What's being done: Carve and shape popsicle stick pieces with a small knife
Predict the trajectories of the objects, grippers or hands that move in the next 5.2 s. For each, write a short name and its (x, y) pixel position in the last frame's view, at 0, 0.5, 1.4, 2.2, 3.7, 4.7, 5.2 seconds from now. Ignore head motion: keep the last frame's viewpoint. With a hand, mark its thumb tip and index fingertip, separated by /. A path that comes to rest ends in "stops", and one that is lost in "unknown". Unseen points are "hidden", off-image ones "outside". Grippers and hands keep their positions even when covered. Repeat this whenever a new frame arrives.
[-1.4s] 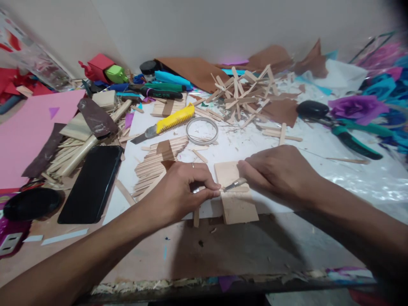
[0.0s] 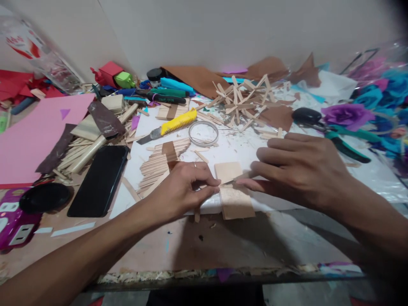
small wooden-handled carving knife: (250, 174) (249, 175) (239, 169) (248, 172) (251, 166) (249, 164) (249, 162)
popsicle stick piece: (232, 190) (232, 190) (230, 184) (231, 186) (231, 180) stops
left hand: (219, 188)/(222, 192) (218, 188)/(221, 191) (216, 187)/(217, 191) (218, 187)/(216, 193) (220, 189)/(221, 182) (216, 188)/(219, 192) (213, 191)/(219, 193)
right hand: (240, 181)/(263, 174) (238, 181)/(262, 175) (230, 175)/(257, 172) (236, 177)/(262, 174) (244, 168)/(259, 167) (241, 164)/(250, 166) (242, 162)/(250, 164)

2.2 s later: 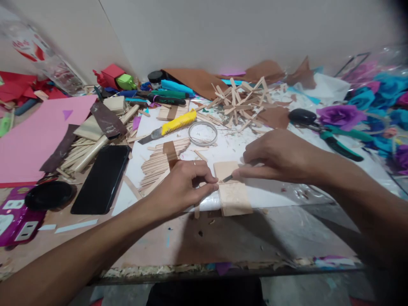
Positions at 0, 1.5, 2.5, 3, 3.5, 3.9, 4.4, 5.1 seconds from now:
small wooden-handled carving knife: (245, 170) (249, 165) (247, 163) (247, 160) (248, 159) (242, 175) (249, 154) (237, 169)
popsicle stick piece: (229, 184) (230, 178) (231, 180) (231, 180) (228, 170) (219, 180) (227, 177) (219, 158)
left hand: (217, 185)/(215, 190) (219, 186)/(220, 180) (215, 185)/(218, 190) (212, 188)/(218, 190) (220, 179)/(215, 182) (224, 184)/(220, 185) (221, 181)/(218, 180) (219, 165)/(211, 167)
right hand: (234, 175)/(259, 172) (241, 166)/(256, 165) (239, 163)/(248, 165) (240, 160)/(248, 163) (232, 171)/(240, 172) (230, 182)/(227, 186) (235, 160)/(248, 166) (236, 173)/(240, 175)

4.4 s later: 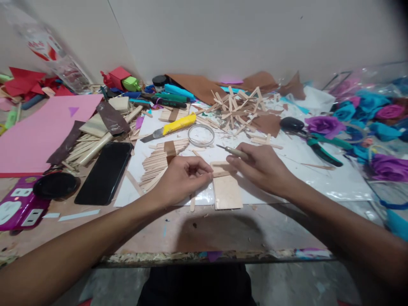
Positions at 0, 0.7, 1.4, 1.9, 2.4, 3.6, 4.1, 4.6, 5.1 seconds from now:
small wooden-handled carving knife: (241, 155) (230, 168) (231, 167) (227, 168) (231, 165) (232, 168) (232, 167) (239, 165) (236, 166)
popsicle stick piece: (221, 174) (214, 158) (215, 152) (213, 153) (212, 154) (213, 154) (213, 154) (219, 158) (221, 161)
left hand: (215, 178)/(213, 178) (214, 163)/(207, 165) (214, 166)/(214, 161) (218, 168)/(216, 164) (213, 168)/(213, 157) (217, 174)/(212, 163) (216, 175)/(210, 162) (214, 173)/(214, 162) (223, 174)/(216, 164)
right hand: (229, 160)/(240, 166) (229, 172)/(233, 174) (230, 170)/(232, 173) (228, 174)/(230, 177) (231, 169)/(232, 170) (230, 170)/(231, 175) (229, 169)/(226, 172) (240, 167)/(233, 169) (237, 168)/(234, 169)

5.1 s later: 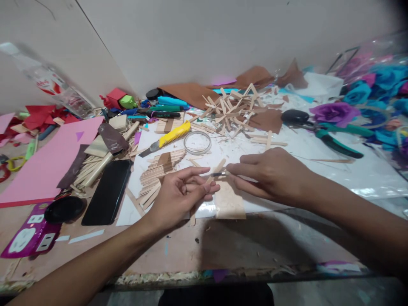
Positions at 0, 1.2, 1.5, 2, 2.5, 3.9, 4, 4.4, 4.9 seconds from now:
small wooden-handled carving knife: (235, 173) (225, 175) (228, 168) (234, 161) (234, 158) (228, 176) (228, 177) (232, 173) (246, 203)
popsicle stick piece: (217, 170) (212, 165) (209, 165) (206, 166) (206, 168) (210, 168) (210, 168) (209, 170) (219, 189)
left hand: (219, 185)/(213, 173) (213, 178)/(207, 168) (211, 178)/(207, 168) (211, 176)/(206, 167) (210, 179)/(207, 166) (211, 182)/(212, 173) (211, 184)/(213, 174) (207, 180)/(211, 173) (212, 204)/(216, 199)
right hand: (235, 176)/(233, 176) (236, 175)/(232, 174) (237, 171)/(233, 171) (233, 167)/(231, 164) (235, 164)/(235, 162) (236, 177)/(235, 179) (239, 177)/(233, 179) (232, 176)/(238, 174) (240, 186)/(227, 181)

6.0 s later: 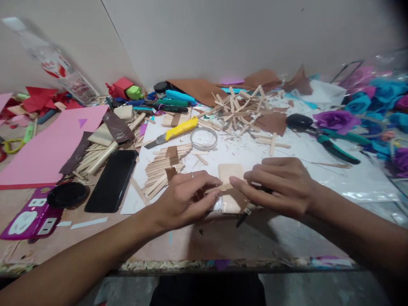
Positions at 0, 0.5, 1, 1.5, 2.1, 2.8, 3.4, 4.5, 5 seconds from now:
small wooden-handled carving knife: (250, 207) (250, 213) (241, 205) (250, 179) (252, 163) (281, 137) (260, 165) stops
popsicle stick piece: (222, 188) (220, 187) (217, 185) (222, 186) (225, 177) (222, 177) (219, 179) stops
left hand: (218, 194)/(221, 189) (221, 179)/(217, 175) (219, 176)/(219, 171) (218, 173)/(216, 168) (217, 178)/(216, 183) stops
right hand: (246, 192)/(235, 184) (229, 195)/(226, 188) (226, 197)/(223, 194) (235, 178)/(239, 178) (248, 162)/(241, 158) (240, 161)/(240, 156) (225, 171)/(237, 175) (229, 169)/(240, 175) (229, 168)/(241, 174)

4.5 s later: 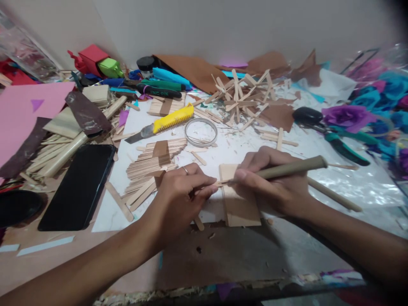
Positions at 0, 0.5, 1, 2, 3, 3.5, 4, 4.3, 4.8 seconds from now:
small wooden-handled carving knife: (279, 171) (277, 170) (278, 169) (314, 185) (254, 196) (250, 198) (261, 200) (263, 205) (263, 206)
popsicle stick piece: (221, 184) (220, 184) (221, 184) (228, 177) (220, 178) (221, 177) (219, 180) (220, 182) (220, 183)
right hand: (237, 175)/(250, 182) (236, 174)/(251, 180) (236, 175)/(249, 180) (266, 165)/(252, 173) (220, 185)/(227, 181) (221, 179)/(230, 181) (229, 185)/(225, 186) (229, 188)/(223, 187) (228, 186)/(226, 189)

